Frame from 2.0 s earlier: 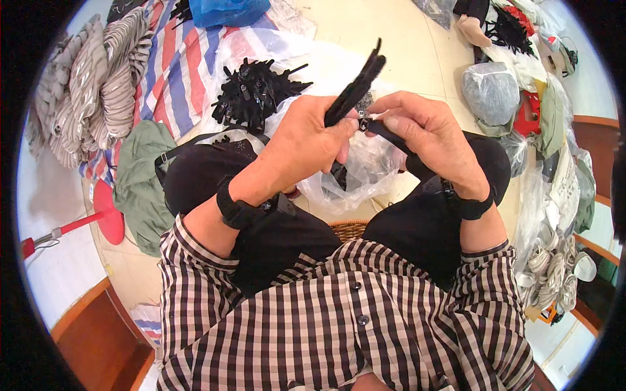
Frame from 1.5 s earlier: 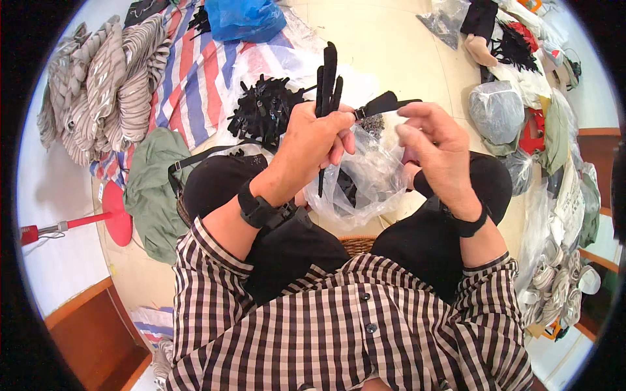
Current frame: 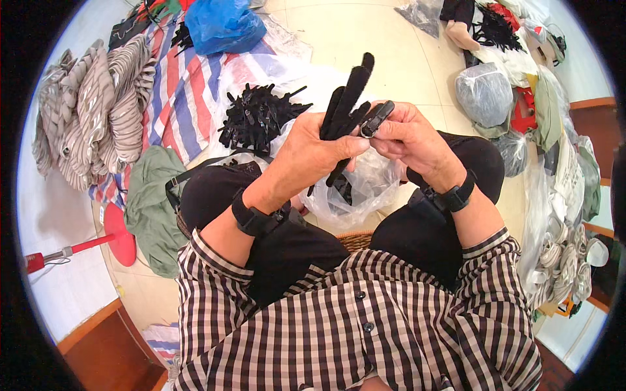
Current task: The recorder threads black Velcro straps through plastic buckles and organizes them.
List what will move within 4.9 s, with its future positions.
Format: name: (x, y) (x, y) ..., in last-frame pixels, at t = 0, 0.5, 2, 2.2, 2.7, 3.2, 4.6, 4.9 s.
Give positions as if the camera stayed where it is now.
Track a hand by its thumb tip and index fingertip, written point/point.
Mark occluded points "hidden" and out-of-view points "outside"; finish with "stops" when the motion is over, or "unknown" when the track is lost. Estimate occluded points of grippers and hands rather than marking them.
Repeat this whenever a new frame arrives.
bundle of black Velcro straps: (341, 113) (334, 115) (324, 97) (323, 97) (330, 103) (336, 111) (352, 109) (364, 102)
black Velcro strap with buckle: (375, 121) (372, 116) (351, 107) (350, 108) (351, 109) (354, 113) (385, 114) (398, 98)
left hand: (364, 146)/(358, 145) (364, 142)/(367, 138) (344, 124)/(352, 119) (344, 124)/(352, 121) (345, 124)/(351, 121) (347, 128)/(351, 121) (366, 145)/(369, 147) (353, 127)/(349, 114)
right hand: (374, 125)/(364, 127) (383, 105)/(379, 106) (365, 112)/(365, 124) (363, 118)/(364, 127) (363, 115)/(359, 121) (366, 112)/(358, 116) (381, 120)/(372, 127) (392, 90)/(399, 99)

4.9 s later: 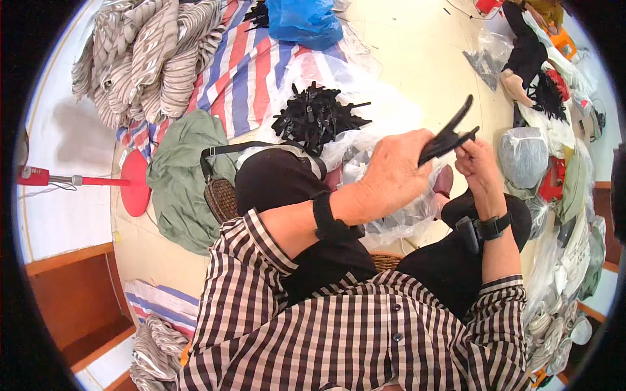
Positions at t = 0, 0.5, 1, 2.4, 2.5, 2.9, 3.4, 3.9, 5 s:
bundle of black Velcro straps: (445, 140) (456, 169) (425, 151) (417, 141) (408, 128) (399, 119) (409, 128) (410, 128) (416, 140)
black Velcro strap: hidden hidden hidden (434, 167) (428, 153) (413, 136) (421, 145) (424, 142) (435, 164)
small strap buckle: hidden hidden hidden hidden hidden (430, 164) (445, 152) (436, 149) (464, 139)
left hand: (430, 158)/(429, 146) (453, 194)/(452, 196) (438, 173)/(439, 179) (438, 168)/(435, 175) (433, 155)/(429, 156) (420, 144)/(418, 145) (426, 155)/(426, 153) (432, 151)/(430, 153) (427, 174)/(427, 169)
right hand: (461, 135)/(463, 144) (379, 89)/(376, 96) (435, 139)/(428, 144) (459, 154)/(444, 146) (458, 140)/(446, 136) (432, 166)/(422, 147) (447, 154)/(442, 121) (437, 156)/(432, 128) (472, 144)/(460, 133)

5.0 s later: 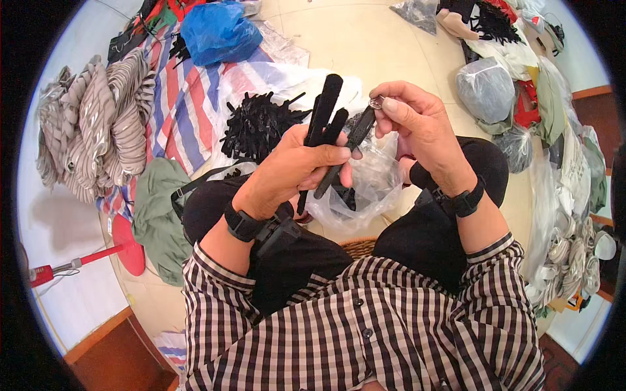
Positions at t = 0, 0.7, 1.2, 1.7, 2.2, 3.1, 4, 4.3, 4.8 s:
bundle of black Velcro straps: (322, 125) (319, 126) (324, 127) (322, 126) (319, 130) (336, 131) (303, 125) (318, 127) (321, 130)
black Velcro strap: (352, 142) (351, 141) (354, 152) (355, 150) (357, 151) (368, 154) (373, 149) (371, 157) (373, 165)
small strap buckle: (377, 102) (358, 122) (359, 139) (360, 146) (362, 143) (361, 156) (372, 148) (362, 158) (362, 166)
left hand: (346, 156)/(347, 151) (348, 150)/(347, 141) (350, 155)/(353, 153) (353, 152)/(354, 153) (355, 146)/(358, 147) (356, 153)/(353, 158) (343, 141)/(343, 161) (349, 148)/(348, 160) (355, 159)/(350, 171)
right hand: (386, 104)/(371, 97) (383, 111)/(363, 108) (377, 134)/(364, 124) (377, 144)/(367, 135) (369, 144)/(358, 136) (367, 165)/(363, 148) (369, 164)/(369, 140) (366, 171)/(363, 148) (370, 179)/(365, 156)

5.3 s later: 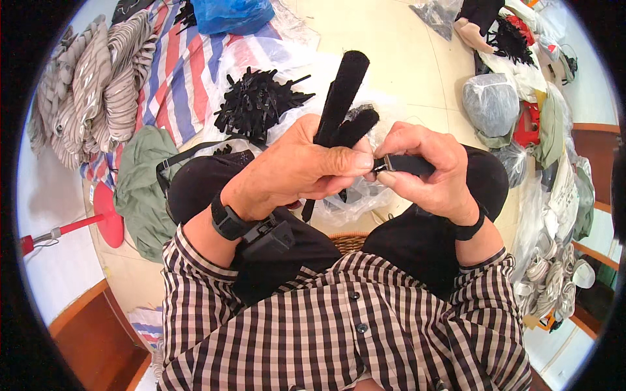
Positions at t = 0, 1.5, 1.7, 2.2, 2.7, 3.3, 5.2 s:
black Velcro strap: (393, 163) (397, 181) (397, 175) (395, 168) (395, 171) (397, 178) (390, 170)
small strap buckle: (384, 163) (388, 181) (390, 175) (393, 166) (393, 171) (390, 176) (385, 169)
left hand: (377, 157)/(367, 168) (376, 178)/(368, 177) (376, 171)/(367, 175) (373, 161)/(366, 165) (371, 167)/(361, 171) (380, 175)/(369, 176) (369, 164)/(364, 168)
right hand: (382, 178)/(381, 153) (384, 193)/(384, 168) (383, 191)/(383, 162) (385, 181)/(389, 154) (384, 184)/(389, 156) (383, 192)/(386, 165) (376, 184)/(382, 156)

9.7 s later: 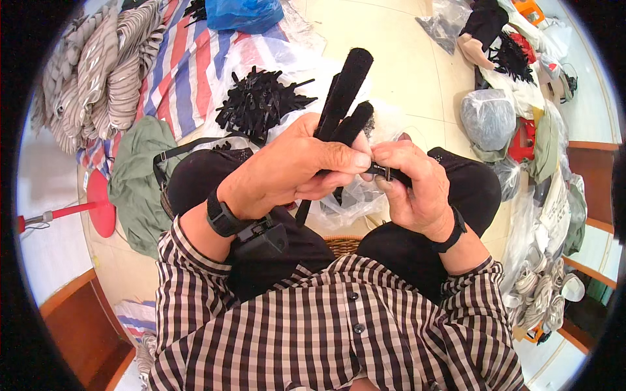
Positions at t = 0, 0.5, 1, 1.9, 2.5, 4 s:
bundle of black Velcro straps: (341, 109) (345, 108) (345, 114) (350, 118) (364, 132) (321, 101)
black Velcro strap: (389, 173) (386, 174) (393, 170) (388, 170) (380, 173) (381, 109)
small strap buckle: (385, 173) (381, 173) (390, 169) (376, 168) (376, 174) (361, 117)
left hand: (369, 160)/(365, 166) (366, 163)/(362, 169) (376, 163)/(371, 165) (368, 166)/(363, 157) (368, 171)/(361, 167) (354, 118)/(354, 130)
right hand: (375, 175)/(382, 153) (374, 176)/(377, 154) (379, 183)/(384, 154) (385, 182)/(378, 155) (385, 173)/(378, 164) (408, 114)/(416, 96)

